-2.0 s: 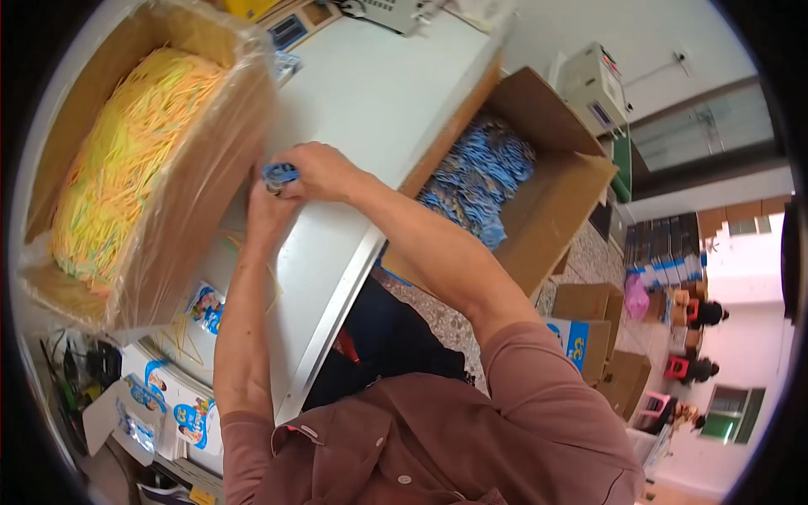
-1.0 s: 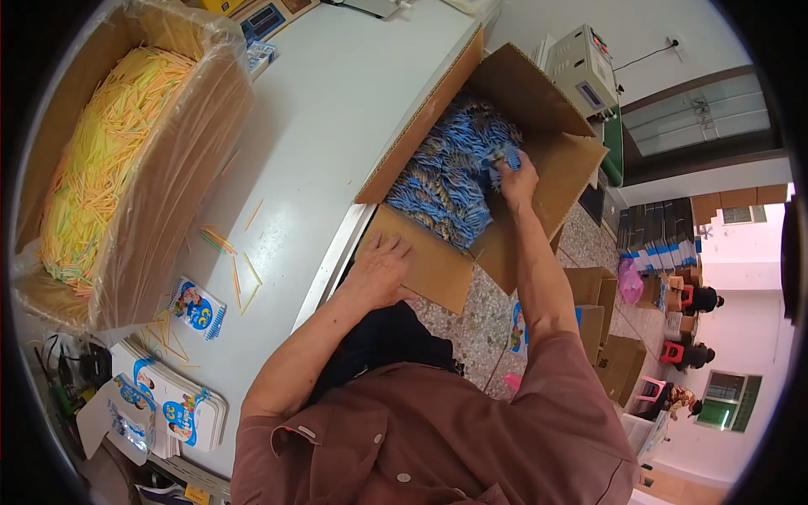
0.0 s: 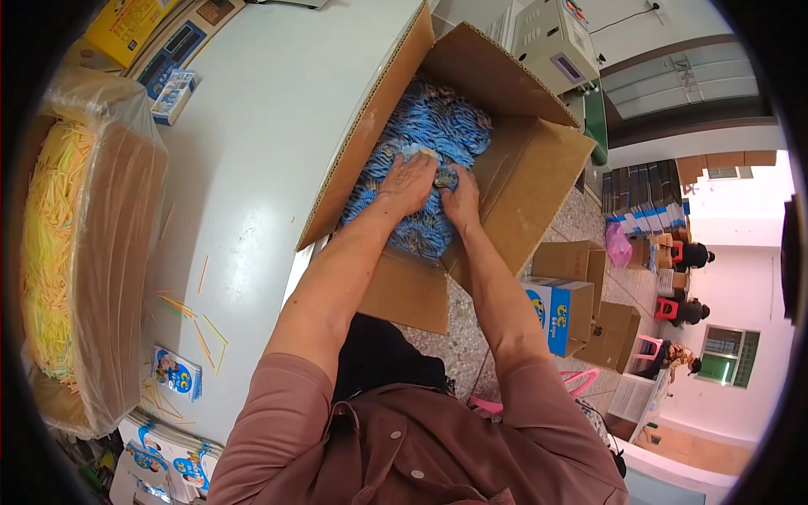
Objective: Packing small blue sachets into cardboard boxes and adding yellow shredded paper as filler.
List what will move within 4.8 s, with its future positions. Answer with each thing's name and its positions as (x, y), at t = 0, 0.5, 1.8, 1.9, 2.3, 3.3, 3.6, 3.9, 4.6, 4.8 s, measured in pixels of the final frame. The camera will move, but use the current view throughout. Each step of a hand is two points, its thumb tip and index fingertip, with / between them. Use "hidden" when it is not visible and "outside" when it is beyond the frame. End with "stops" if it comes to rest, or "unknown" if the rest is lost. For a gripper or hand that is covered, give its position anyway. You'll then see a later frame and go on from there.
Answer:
blue printed sachet: hidden hidden (175, 374) (175, 374) (175, 374) (175, 374) (182, 352) (182, 369) (205, 397) (198, 397)
left hand: (425, 189)/(433, 169) (426, 196)/(443, 166) (219, 403)/(208, 402) (196, 385)/(190, 392) (185, 366)/(185, 383) (181, 375)/(187, 387) (179, 357)/(185, 370) (176, 383)/(181, 386) (198, 406)/(205, 398) (192, 406)/(198, 397)
right hand: (444, 189)/(453, 164) (446, 171)/(447, 163) (199, 293)/(203, 277) (180, 274)/(186, 256) (172, 287)/(163, 266) (85, 376)/(85, 354) (188, 345)/(196, 332) (188, 360)/(187, 344) (47, 305)/(43, 293) (48, 292)/(45, 284)

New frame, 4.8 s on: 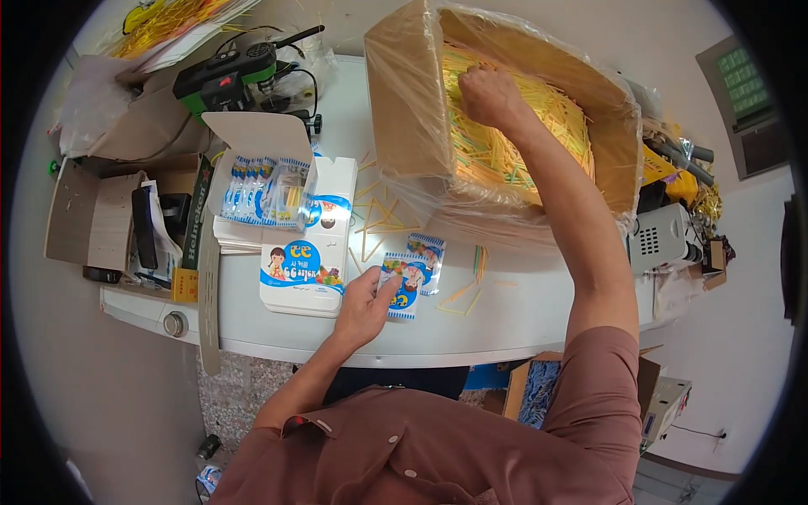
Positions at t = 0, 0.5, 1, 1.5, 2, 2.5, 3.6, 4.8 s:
blue printed sachet: (401, 285) (402, 289) (375, 245) (415, 278) (430, 305) (444, 336) (434, 312) (564, 292)
bunch of yellow sticks: hidden (474, 83) (516, 237) (502, 305) (516, 308) (500, 305) (448, 295) hidden
left hand: (397, 281)/(397, 283) (397, 285)/(399, 284) (379, 251)/(392, 241) (418, 282)/(417, 289) (427, 303)/(424, 311) (440, 333)/(436, 341) (427, 312)/(429, 296) (414, 264)/(391, 257)
right hand: (469, 96)/(474, 93) (475, 96)/(472, 88) (519, 244)/(501, 252) (484, 311)/(477, 304) (520, 300)/(515, 292) (517, 295)/(507, 286) (450, 321)/(454, 298) (561, 295)/(570, 296)

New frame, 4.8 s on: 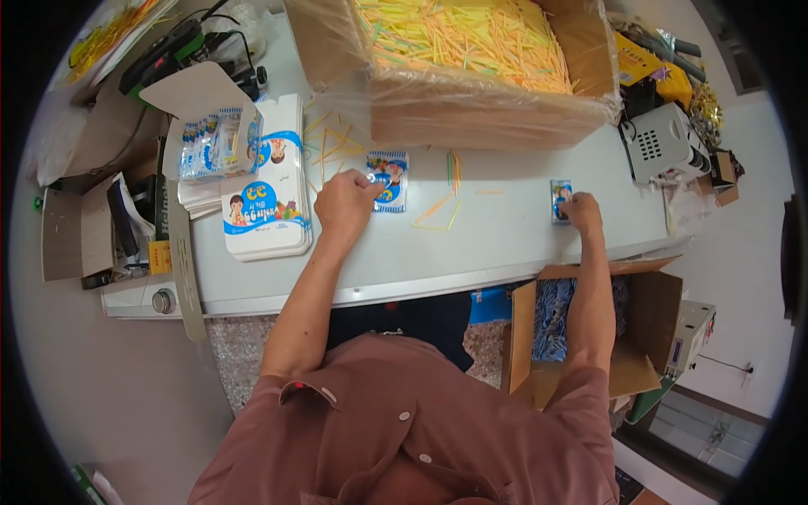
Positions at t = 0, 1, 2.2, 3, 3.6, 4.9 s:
blue printed sachet: (388, 181) (377, 179) (359, 191) (386, 213) (408, 242) (398, 218)
bunch of yellow sticks: hidden hidden (496, 189) (465, 172) (439, 189) (407, 187)
left hand: (381, 188)/(358, 186) (381, 188)/(361, 194) (358, 193)/(364, 193) (380, 214)/(384, 223) (399, 239)/(405, 243) (393, 214)/(398, 205)
right hand: (560, 206)/(570, 207) outside (488, 186)/(484, 181) (473, 159)/(462, 150) (443, 175)/(434, 170) (427, 171)/(397, 165)

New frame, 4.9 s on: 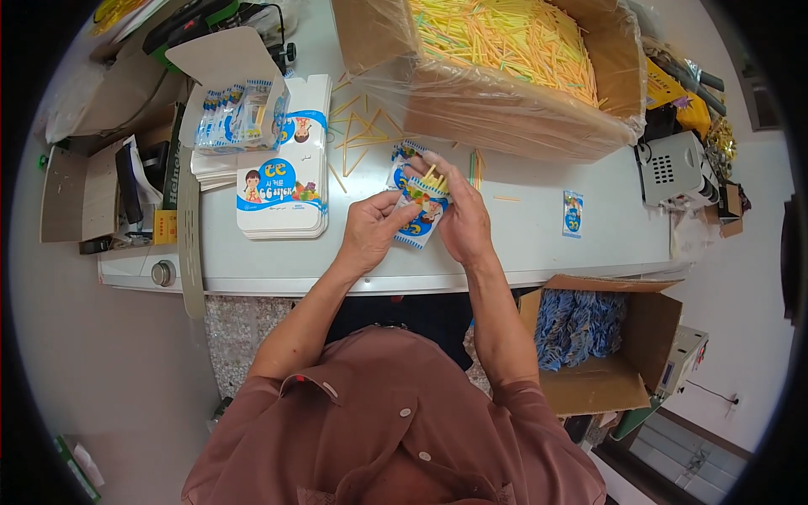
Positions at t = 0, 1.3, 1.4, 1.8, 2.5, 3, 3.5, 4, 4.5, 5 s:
blue printed sachet: (420, 212) (384, 198) (387, 198) (406, 205) (429, 238) (563, 213) stops
blue printed sachet: (407, 164) (407, 164) (407, 164) (407, 164) (407, 164) (407, 164) (403, 163) (388, 137) (383, 158) (502, 151)
bunch of yellow sticks: (433, 182) (381, 164) (384, 163) (408, 177) (440, 235) hidden hidden hidden hidden hidden
bunch of yellow sticks: hidden hidden hidden hidden hidden hidden hidden hidden outside (498, 44)
left hand: (415, 207)/(420, 198) (378, 193)/(379, 184) (379, 193)/(380, 184) (398, 202)/(399, 189) (417, 247)/(411, 208) (408, 180)/(380, 173) (391, 178)/(381, 182) (394, 182)/(393, 179) (384, 195)/(383, 193) (462, 141)/(470, 151)
right hand: (456, 169)/(425, 158) (477, 170)/(479, 173) (473, 174)/(480, 170) (457, 199)/(462, 188) (434, 241)/(433, 225) (559, 215)/(564, 214) (579, 64)/(578, 55) outside outside (474, 198)/(452, 223)

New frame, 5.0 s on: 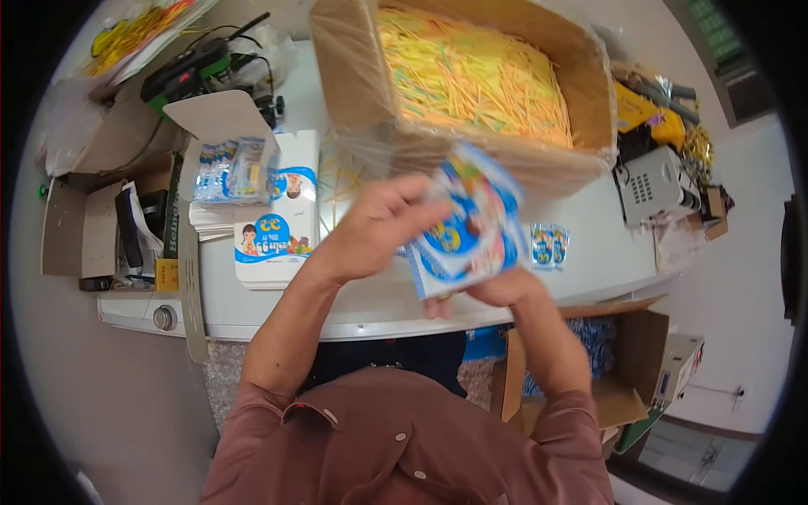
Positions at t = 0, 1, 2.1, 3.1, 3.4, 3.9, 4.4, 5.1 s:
blue printed sachet: (457, 227) (362, 217) (426, 283) (381, 255) (361, 256) (388, 255) (421, 270) (539, 248)
blue printed sachet: (502, 215) (373, 226) (373, 226) (373, 226) (373, 226) (373, 226) (373, 226) (383, 222)
bunch of yellow sticks: (465, 92) (485, 261) (473, 245) (394, 235) (367, 231) (397, 234) (424, 262) hidden
left hand: (432, 203)/(440, 209) (358, 216)/(358, 209) (414, 282)/(418, 281) (388, 259)/(384, 245) (363, 252)/(357, 239) (388, 258)/(381, 238) (418, 288)/(414, 262) (381, 232)/(365, 220)
right hand: (448, 251)/(430, 274) (487, 253)/(479, 247) (495, 231)/(478, 225) (489, 214)/(459, 222) (479, 195)/(477, 221) (453, 243)/(454, 231) (446, 276)/(443, 267) (544, 245)/(555, 243)

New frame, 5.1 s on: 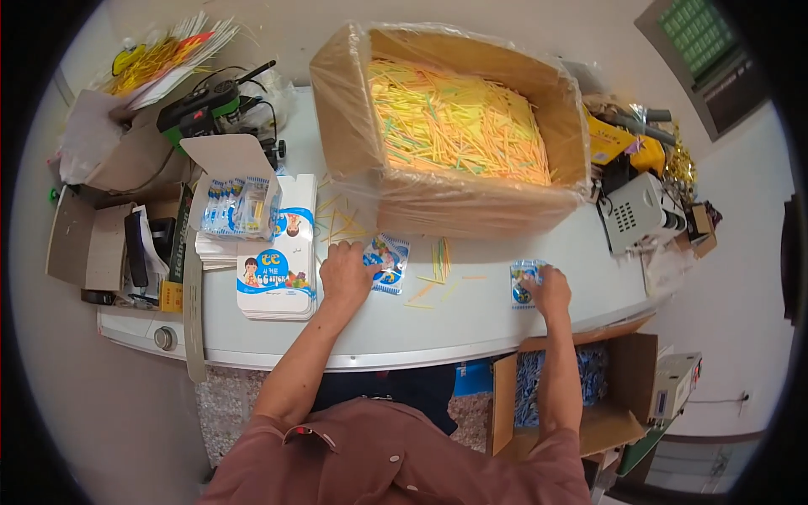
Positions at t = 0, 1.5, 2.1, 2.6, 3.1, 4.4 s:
blue printed sachet: (377, 259) (328, 220) (367, 247) (396, 282) (410, 312) (511, 275)
bunch of yellow sticks: hidden (467, 142) (486, 284) (483, 292) (454, 269) hidden
left hand: (375, 268)/(361, 256) (330, 223)/(334, 209) (370, 247)/(374, 243) (385, 276)/(390, 281) (403, 310)/(406, 317) (380, 267)/(356, 260)
right hand: (531, 280)/(541, 277) (459, 141)/(452, 158) (470, 283)/(461, 285) (489, 281)/(483, 277) (475, 258)/(466, 249) (522, 271)/(520, 276)

